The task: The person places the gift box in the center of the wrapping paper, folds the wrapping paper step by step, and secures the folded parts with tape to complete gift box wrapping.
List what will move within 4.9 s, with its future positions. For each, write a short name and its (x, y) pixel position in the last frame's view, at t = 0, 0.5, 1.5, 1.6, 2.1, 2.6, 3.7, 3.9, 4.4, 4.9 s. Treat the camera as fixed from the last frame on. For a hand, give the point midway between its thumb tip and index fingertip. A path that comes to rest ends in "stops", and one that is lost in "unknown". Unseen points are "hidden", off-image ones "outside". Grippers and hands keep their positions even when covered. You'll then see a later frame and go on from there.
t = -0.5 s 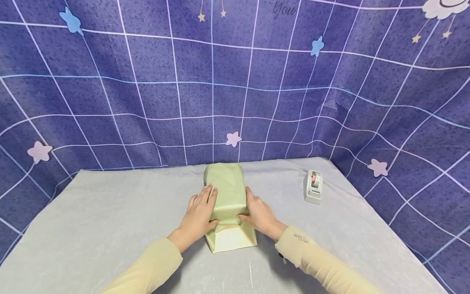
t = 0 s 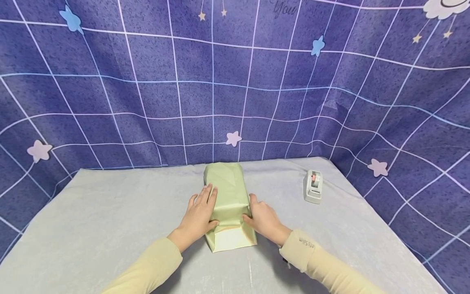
right hand: (242, 205) (244, 208) (245, 214) (243, 214) (243, 208) (247, 214) (245, 210) (244, 211) (245, 218) (240, 216)

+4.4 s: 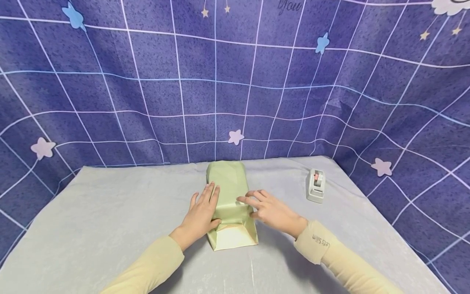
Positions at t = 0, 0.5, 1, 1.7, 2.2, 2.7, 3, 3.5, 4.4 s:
right hand: (247, 217) (242, 215) (241, 206) (236, 199) (236, 201) (237, 201) (234, 202) stops

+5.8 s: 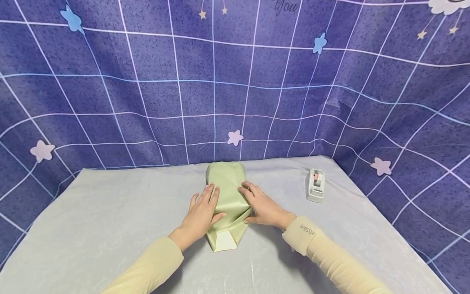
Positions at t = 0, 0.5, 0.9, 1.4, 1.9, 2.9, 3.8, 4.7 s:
left hand: (217, 201) (216, 204) (216, 207) (216, 207) (215, 206) (207, 208) (202, 204) (202, 229)

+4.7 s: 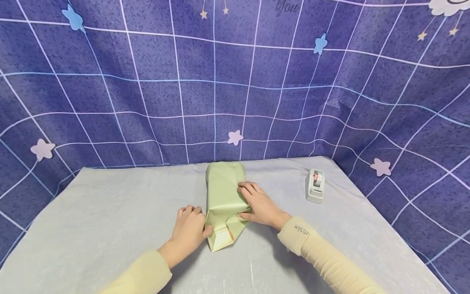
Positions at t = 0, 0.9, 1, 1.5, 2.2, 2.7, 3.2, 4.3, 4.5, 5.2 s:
left hand: (202, 228) (203, 232) (203, 232) (204, 229) (199, 208) (208, 207) (212, 206) stops

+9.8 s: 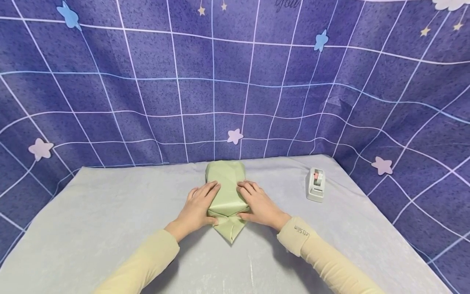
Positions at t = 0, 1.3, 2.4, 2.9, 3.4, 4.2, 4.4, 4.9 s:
right hand: (231, 201) (231, 201) (231, 201) (231, 202) (232, 207) (231, 214) (230, 215) (231, 211)

